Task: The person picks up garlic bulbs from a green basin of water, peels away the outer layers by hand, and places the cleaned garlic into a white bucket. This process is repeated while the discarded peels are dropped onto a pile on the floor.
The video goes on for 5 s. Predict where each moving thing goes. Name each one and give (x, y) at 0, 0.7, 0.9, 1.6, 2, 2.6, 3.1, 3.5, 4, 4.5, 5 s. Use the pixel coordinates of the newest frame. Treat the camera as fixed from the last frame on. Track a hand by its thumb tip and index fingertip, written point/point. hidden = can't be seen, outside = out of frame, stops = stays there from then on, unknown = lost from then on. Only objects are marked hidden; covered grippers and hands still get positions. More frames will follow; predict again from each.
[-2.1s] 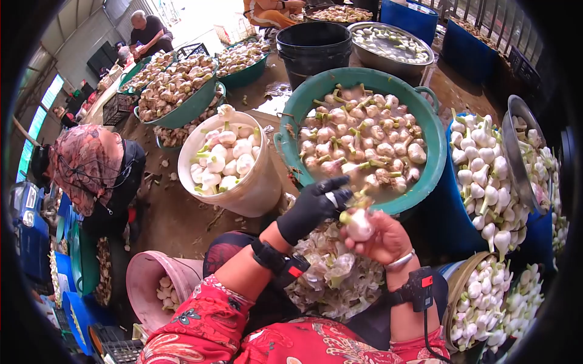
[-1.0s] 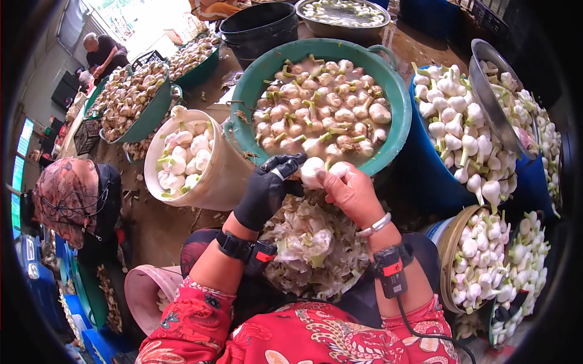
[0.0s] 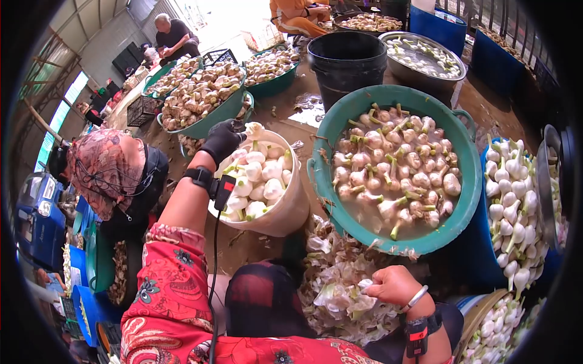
garlic bulb: (254, 130) (317, 185) (373, 242) (388, 266) (219, 160) hidden hidden hidden hidden hidden hidden
garlic bulb: hidden hidden hidden hidden hidden hidden (403, 235) (402, 255) (393, 253) (393, 267) (360, 226)
left hand: (246, 134)/(243, 126) (309, 198)/(317, 168) (359, 255)/(372, 229) (371, 263)/(380, 246) (212, 159)/(212, 154) (377, 202)/(384, 194) (393, 223)/(393, 220) (387, 244)/(392, 243) (377, 249)/(384, 245) (380, 262)/(392, 244) (340, 213)/(346, 220)
right hand: (367, 292)/(375, 291) (357, 253)/(358, 233) (378, 250)/(373, 227) (377, 276)/(385, 252) (393, 256)/(396, 243) (437, 234)/(438, 227) (395, 253)/(415, 220) (410, 254)/(406, 235) (410, 246)/(399, 244) (416, 245)/(394, 247) (409, 269)/(400, 262)

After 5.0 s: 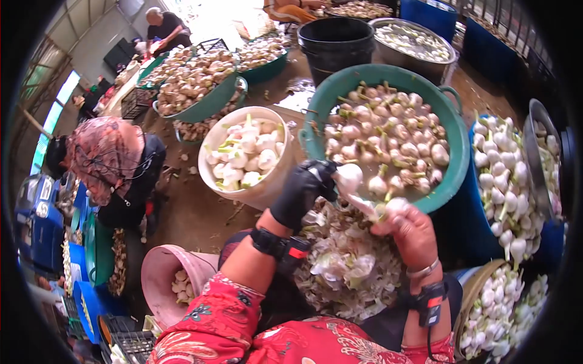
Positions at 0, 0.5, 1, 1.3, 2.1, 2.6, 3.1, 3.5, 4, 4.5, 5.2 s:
garlic bulb: (349, 177) (302, 148) hidden hidden hidden hidden hidden hidden hidden hidden hidden
garlic bulb: hidden hidden hidden hidden (387, 204) (391, 205) (381, 210) (392, 206) (382, 221) (384, 213) (373, 198)
left hand: (330, 165)/(336, 174) (288, 141)/(291, 136) (310, 149)/(314, 143) (351, 168)/(355, 159) (372, 191)/(380, 192) (373, 193)/(378, 196) (368, 205)/(375, 200) (377, 198)/(383, 189) (365, 212)/(375, 202) (364, 209)/(371, 199) (363, 185)/(369, 180)
right hand: (399, 218)/(391, 211) (375, 239)/(375, 231) (403, 195)/(400, 193) (416, 194)/(413, 193) (383, 212)/(388, 188) (395, 203)/(391, 192) (392, 205)/(376, 200) (399, 202)/(397, 195) (394, 207)/(380, 212) (395, 203)/(379, 206) (368, 230)/(373, 216)

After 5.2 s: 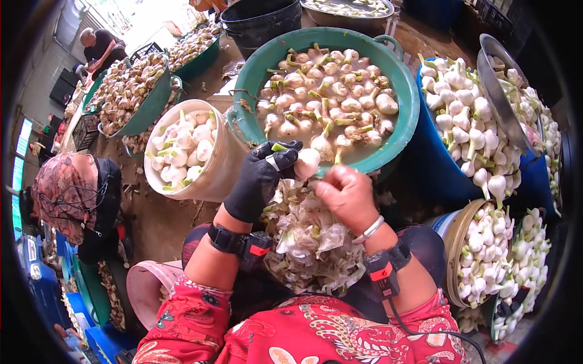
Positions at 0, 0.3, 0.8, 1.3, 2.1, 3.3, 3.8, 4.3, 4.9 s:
garlic bulb: (306, 163) (307, 158) (171, 108) hidden hidden hidden hidden hidden hidden
garlic bulb: (322, 146) (322, 146) (322, 146) (322, 146) (335, 155) (324, 167) (320, 203) (305, 168) (223, 117)
left hand: (289, 151)/(298, 144) (296, 160)/(302, 149) (162, 109)/(163, 103) (306, 136)/(315, 129) (320, 140)/(323, 147) (306, 161)/(307, 164) (308, 176)/(313, 168) (289, 157)/(295, 154) (210, 112)/(214, 107)
right hand: (313, 198)/(316, 182) (325, 172)/(328, 166) (307, 218)/(298, 215) (349, 168)/(346, 159) (324, 170)/(344, 133) (336, 157)/(326, 146) (329, 180)/(305, 188) (322, 174)/(321, 171) (311, 193)/(314, 188)

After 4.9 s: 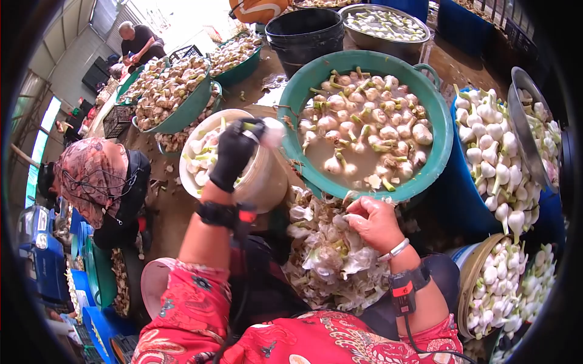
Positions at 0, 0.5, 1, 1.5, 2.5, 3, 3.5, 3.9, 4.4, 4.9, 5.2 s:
garlic bulb: hidden hidden (373, 190) (371, 189) (365, 200) (353, 191) (155, 288) hidden hidden hidden hidden
garlic bulb: hidden hidden (328, 160) (328, 160) (328, 160) (328, 160) (328, 160) (328, 160) (352, 163) (367, 193) (369, 192)
left hand: (260, 127)/(263, 122) (345, 169)/(352, 161) (359, 187)/(364, 181) (354, 188)/(361, 185) (353, 196)/(359, 187) (339, 183)/(345, 178) (144, 249)/(140, 257) (321, 160)/(315, 148) (352, 154)/(347, 155) (353, 185)/(357, 187) (347, 180)/(352, 185)
right hand: (348, 217)/(351, 211) (411, 178)/(410, 170) (372, 201)/(375, 176) (369, 197)/(377, 180) (374, 190)/(365, 191) (357, 222)/(356, 216) (358, 219)/(351, 212) (363, 213)/(362, 198) (368, 196)/(381, 167) (366, 197)/(366, 179) (374, 190)/(366, 178)

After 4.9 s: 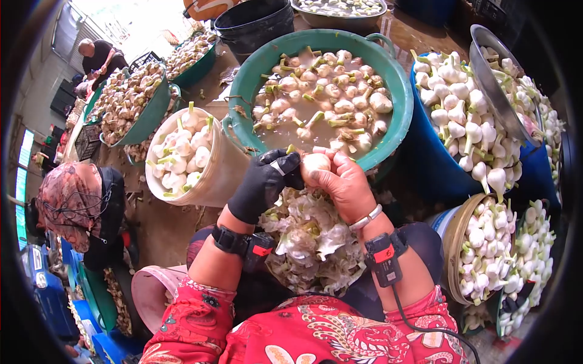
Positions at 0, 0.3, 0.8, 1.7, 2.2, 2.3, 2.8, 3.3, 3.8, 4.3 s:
garlic bulb: (315, 167) (317, 166) (310, 196) (256, 149) (303, 167) (301, 168) (268, 156) hidden hidden hidden
garlic bulb: hidden hidden hidden hidden (279, 140) (279, 140) (279, 140) (279, 140) (326, 130) (311, 165)
left hand: (296, 161)/(303, 163) (289, 157)/(298, 161) (293, 179)/(296, 167) (250, 166)/(251, 161) (282, 162)/(291, 153) (281, 162)/(290, 154) (254, 158)/(261, 148) (264, 123)/(265, 117) (318, 123)/(315, 129) (289, 159)/(298, 162)
right hand: (313, 171)/(313, 153) (320, 162)/(314, 152) (316, 176)/(300, 188) (342, 157)/(335, 151) (304, 181)/(317, 182) (304, 184)/(316, 189) (314, 218)/(312, 217) (310, 224)/(307, 224) (333, 175)/(337, 146) (312, 168)/(313, 147)

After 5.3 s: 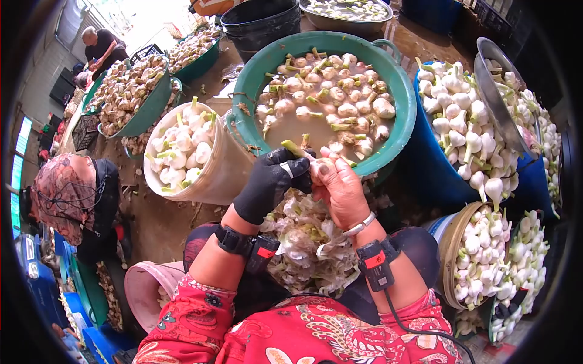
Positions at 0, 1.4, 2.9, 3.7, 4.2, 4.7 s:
garlic bulb: (321, 169) (278, 161) hidden hidden hidden hidden
garlic bulb: hidden hidden (336, 146) (319, 167) (311, 202) (316, 186)
left hand: (304, 159)/(310, 157) (271, 160)/(277, 145) (327, 152)/(321, 145) (299, 163)/(304, 166) (304, 186)/(309, 174) (301, 176)/(304, 166)
right hand: (322, 164)/(319, 151) (310, 222)/(305, 219) (331, 185)/(330, 178) (320, 169)/(319, 151) (319, 185)/(307, 194) (325, 167)/(321, 166)

